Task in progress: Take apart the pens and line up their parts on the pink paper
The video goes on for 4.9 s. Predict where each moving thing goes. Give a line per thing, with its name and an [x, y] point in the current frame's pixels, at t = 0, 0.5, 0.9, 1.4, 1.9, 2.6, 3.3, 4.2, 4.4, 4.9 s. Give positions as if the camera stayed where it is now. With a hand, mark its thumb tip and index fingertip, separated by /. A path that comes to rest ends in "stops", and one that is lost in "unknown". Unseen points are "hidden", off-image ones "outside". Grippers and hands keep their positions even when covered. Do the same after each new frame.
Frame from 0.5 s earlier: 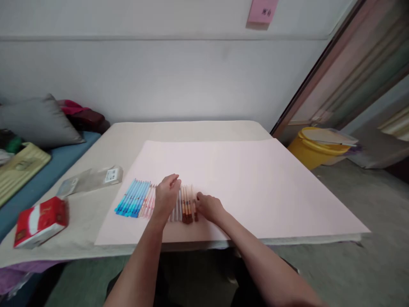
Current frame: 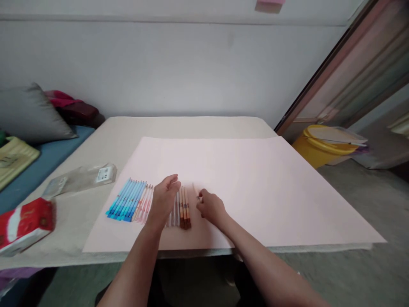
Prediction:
orange pen with brown end: [197, 200] [193, 195] [189, 193] [189, 193] [188, 192] [190, 193] [192, 192] stops
left hand: [180, 182]/[178, 175] [188, 185]/[190, 184] [182, 182]/[183, 180] [183, 181]/[181, 186] [179, 179]/[179, 181] [177, 179]/[179, 178] [182, 181]/[182, 179] [189, 184]/[187, 188] [189, 184]/[189, 186] [191, 185]/[189, 191]
right hand: [201, 203]/[198, 198] [200, 196]/[198, 199] [198, 198]/[194, 210] [196, 203]/[198, 213] [197, 203]/[199, 214] [198, 201]/[199, 211] [199, 198]/[202, 208] [197, 200]/[200, 210] [199, 199]/[201, 206] [199, 200]/[202, 205]

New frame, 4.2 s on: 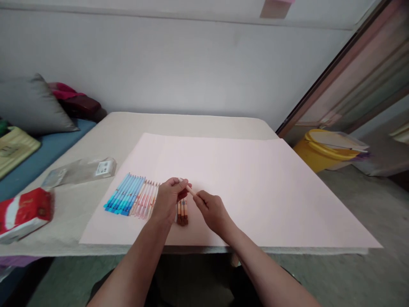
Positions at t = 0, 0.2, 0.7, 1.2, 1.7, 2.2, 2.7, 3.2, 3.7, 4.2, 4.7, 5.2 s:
orange pen with brown end: [192, 192] [193, 191] [193, 191] [195, 191] [191, 191] [192, 190] [199, 188] [197, 193] [200, 194] [197, 196] [195, 195] [195, 194]
left hand: [188, 180]/[186, 184] [188, 180]/[188, 182] [191, 181]/[188, 187] [191, 182]/[191, 183] [183, 179]/[183, 180] [174, 177]/[174, 178] [189, 185]/[187, 185] [194, 190]/[190, 189] [193, 190]/[189, 189] [205, 197]/[201, 195] [205, 197]/[200, 197] [203, 194]/[200, 195]
right hand: [195, 196]/[198, 206] [197, 196]/[199, 203] [198, 196]/[200, 202] [198, 195]/[199, 201] [198, 194]/[194, 200] [200, 195]/[197, 201] [204, 190]/[203, 195] [200, 197]/[198, 198] [207, 189]/[207, 191] [202, 194]/[196, 197] [204, 202]/[198, 197] [202, 199]/[199, 197]

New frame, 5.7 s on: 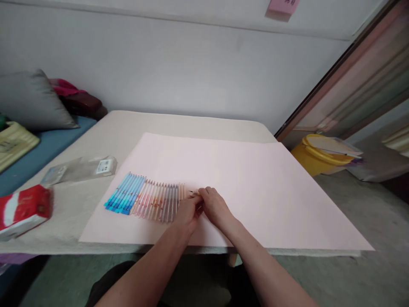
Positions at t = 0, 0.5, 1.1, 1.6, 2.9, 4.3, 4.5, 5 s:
orange pen with brown end: [195, 194] [206, 182] [234, 154] [236, 149] [234, 154] [241, 153] stops
left hand: [205, 197]/[200, 196] [200, 193]/[196, 191] [193, 189]/[193, 186] [195, 189]/[194, 185] [192, 187]/[191, 183] [184, 182]/[184, 178] [173, 177]/[173, 174] [154, 175]/[153, 172]
right hand: [203, 198]/[199, 197] [217, 186]/[210, 183] [237, 155]/[236, 155] [240, 150]/[237, 148] [232, 154]/[233, 150] [216, 166]/[216, 161] [204, 190]/[201, 184] [204, 203]/[201, 201]

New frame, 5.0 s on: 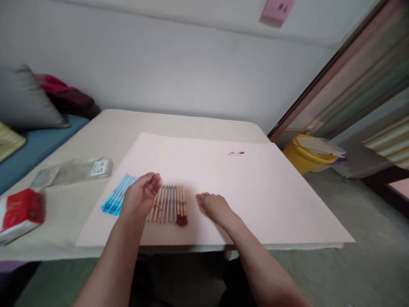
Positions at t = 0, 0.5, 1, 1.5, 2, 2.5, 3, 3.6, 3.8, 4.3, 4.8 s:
orange pen with brown end: [185, 206] [185, 206] [194, 200] [189, 201] [188, 197] [189, 197] [189, 196] [190, 196] [188, 196] [186, 197] [184, 195]
left hand: [153, 177]/[152, 175] [163, 180]/[162, 177] [167, 181]/[166, 178] [179, 186]/[180, 184] [184, 186]/[183, 186] [187, 187]/[187, 185] [186, 186]/[185, 186] [185, 187]/[185, 185] [185, 187]/[183, 187] [178, 184]/[175, 185] [169, 182]/[166, 183]
right hand: [202, 204]/[199, 202] [195, 213]/[182, 205] [193, 208]/[192, 202] [194, 201]/[192, 198] [189, 199]/[189, 209] [191, 198]/[190, 207] [191, 199]/[192, 208] [192, 198]/[191, 207] [191, 199]/[191, 208] [192, 200]/[192, 208] [196, 198]/[193, 202]

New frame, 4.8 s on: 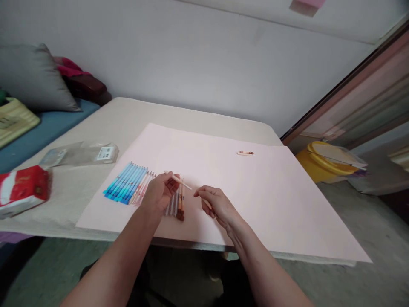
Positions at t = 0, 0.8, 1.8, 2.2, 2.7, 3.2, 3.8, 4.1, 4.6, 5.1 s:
orange pen with brown end: [189, 188] [195, 190] [203, 188] [206, 185] [199, 192] [202, 194] [201, 196] [195, 192] [193, 189] [221, 174]
left hand: [173, 173]/[170, 174] [173, 173]/[170, 172] [185, 181]/[185, 181] [188, 184]/[188, 183] [194, 186]/[191, 185] [195, 191]/[192, 188] [203, 194]/[200, 191] [204, 193]/[198, 191] [205, 191]/[200, 189] [198, 187]/[196, 183]
right hand: [200, 192]/[196, 196] [206, 196]/[205, 201] [207, 188]/[208, 194] [210, 186]/[210, 191] [204, 196]/[204, 201] [213, 181]/[206, 186] [202, 191]/[197, 192] [203, 199]/[195, 193] [199, 193]/[194, 189] [226, 178]/[221, 175]

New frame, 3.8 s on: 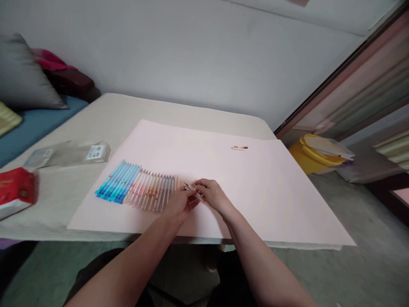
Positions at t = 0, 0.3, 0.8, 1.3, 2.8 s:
orange pen with brown end: [196, 192] [190, 188] [187, 185] [215, 169] [238, 153]
left hand: [197, 190]/[195, 187] [198, 188]/[193, 187] [199, 186]/[195, 185] [193, 183]/[190, 179] [189, 179]/[188, 175]
right hand: [197, 187]/[191, 188] [198, 194]/[190, 189] [194, 189]/[189, 185] [220, 173]/[216, 170] [238, 154]/[235, 152]

